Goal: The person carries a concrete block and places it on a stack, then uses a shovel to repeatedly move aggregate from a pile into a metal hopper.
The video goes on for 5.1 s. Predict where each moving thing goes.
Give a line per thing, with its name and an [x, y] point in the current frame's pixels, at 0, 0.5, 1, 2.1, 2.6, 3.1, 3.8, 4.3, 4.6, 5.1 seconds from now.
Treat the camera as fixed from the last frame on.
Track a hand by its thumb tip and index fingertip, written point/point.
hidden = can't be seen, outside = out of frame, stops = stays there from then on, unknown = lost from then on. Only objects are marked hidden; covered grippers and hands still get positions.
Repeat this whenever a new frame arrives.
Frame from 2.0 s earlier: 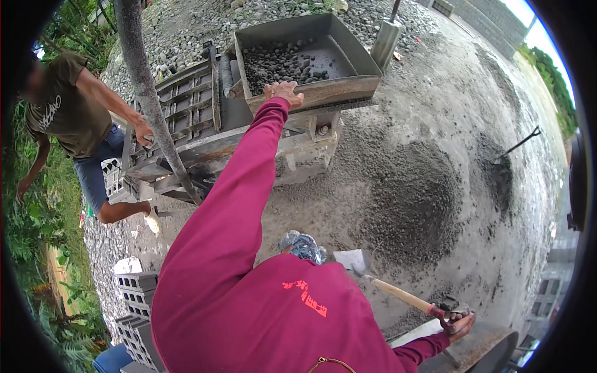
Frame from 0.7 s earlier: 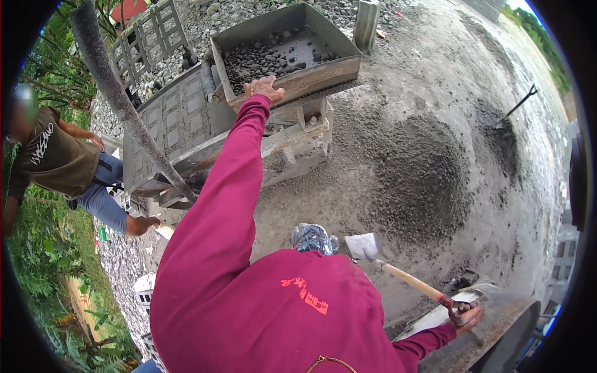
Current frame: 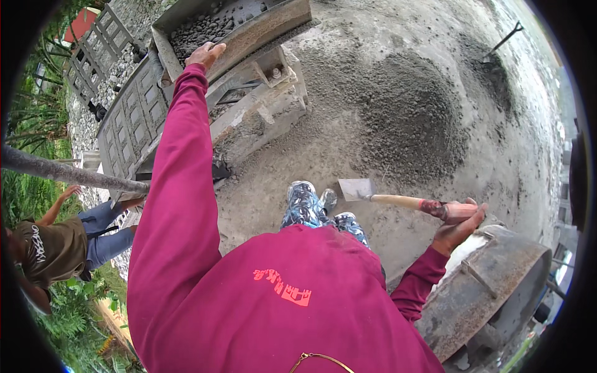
shovel with wooden shaft and red D-handle: [401, 200] [405, 175] [398, 138] [410, 120] [354, 156] [309, 221] [223, 251] [273, 185] [302, 157] [321, 175]
left hand: [222, 45]/[210, 43] [220, 23]/[220, 25] [259, 26]/[260, 18] outside [354, 171]/[368, 194] [264, 247]/[279, 245] [157, 296]/[166, 298] [205, 227]/[210, 237] [248, 195]/[257, 207] [256, 223]/[267, 233]
right hand: [487, 208]/[471, 201] [502, 173]/[489, 171] [495, 123]/[480, 123] [469, 108]/[451, 116] [387, 175]/[374, 174] [326, 186]/[329, 193] [227, 242]/[227, 245] [282, 170]/[281, 175] [311, 140]/[312, 145] [339, 146]/[340, 152]

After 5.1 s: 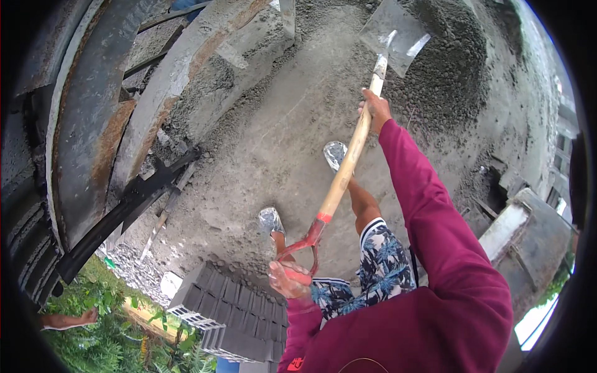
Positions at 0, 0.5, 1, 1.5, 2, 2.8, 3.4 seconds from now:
shovel with wooden shaft and red D-handle: [354, 149] [268, 242] [415, 155] [459, 185] [403, 224] [434, 210] [411, 142]
left hand: [270, 266]/[290, 269] [196, 338]/[208, 338] [376, 261]/[383, 278] [403, 155]/[396, 178] [400, 206]/[393, 204] [412, 226]/[406, 227] [413, 156]/[395, 156]
right hand: [364, 90]/[365, 99] [268, 216]/[269, 222] [433, 238]/[408, 256] [442, 301]/[427, 283] [366, 326]/[363, 323] [411, 300]/[408, 298] [400, 227]/[398, 228]

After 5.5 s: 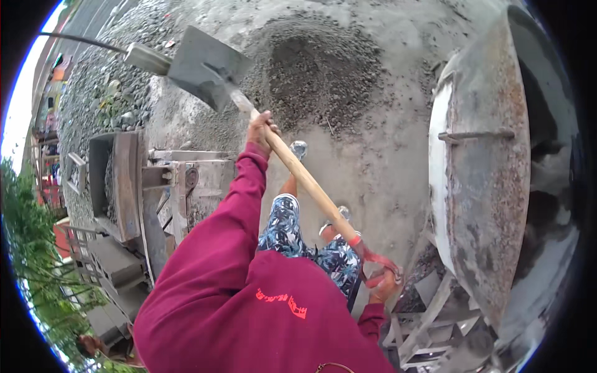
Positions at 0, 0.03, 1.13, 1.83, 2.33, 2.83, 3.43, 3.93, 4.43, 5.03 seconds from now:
shovel with wooden shaft and red D-handle: [294, 166] [309, 168] [340, 161] [287, 148] [73, 113] [228, 144] [306, 177] [299, 156] [276, 167] [83, 100]
left hand: [270, 113]/[269, 118] [297, 123]/[295, 127] [346, 134]/[345, 134] [268, 111]/[269, 115] [85, 105]/[87, 103] [194, 98]/[197, 101] [312, 166]/[311, 168] [300, 130]/[298, 132] [275, 140]/[274, 143] [87, 98]/[93, 94]
right hand: [390, 270]/[389, 270] [386, 282]/[384, 282] [349, 250]/[347, 248] [398, 263]/[392, 260] unknown

